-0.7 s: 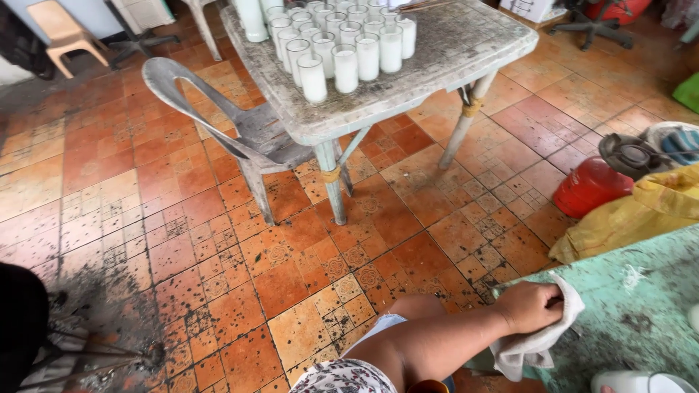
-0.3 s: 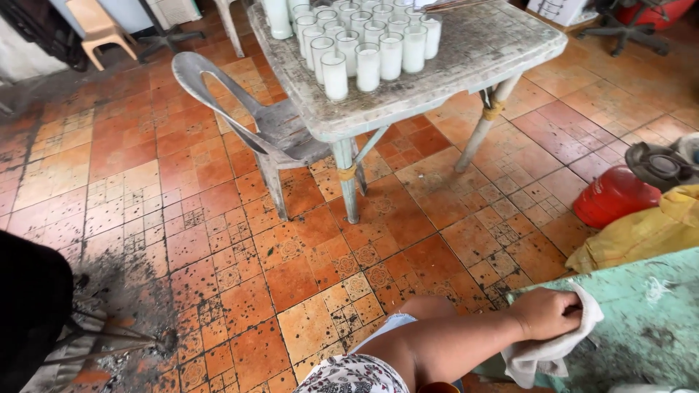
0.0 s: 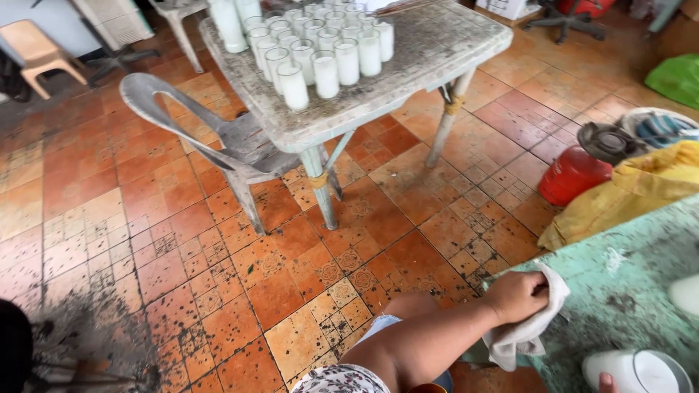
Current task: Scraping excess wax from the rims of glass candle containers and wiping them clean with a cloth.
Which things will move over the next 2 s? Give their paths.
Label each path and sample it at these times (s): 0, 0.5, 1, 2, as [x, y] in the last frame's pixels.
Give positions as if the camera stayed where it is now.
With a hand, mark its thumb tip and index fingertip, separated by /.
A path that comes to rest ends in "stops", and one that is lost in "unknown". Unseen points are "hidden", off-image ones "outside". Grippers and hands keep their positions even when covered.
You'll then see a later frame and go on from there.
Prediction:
right hand: [602, 364]/[691, 370] [605, 374]/outside [607, 371]/outside [609, 372]/[697, 381]

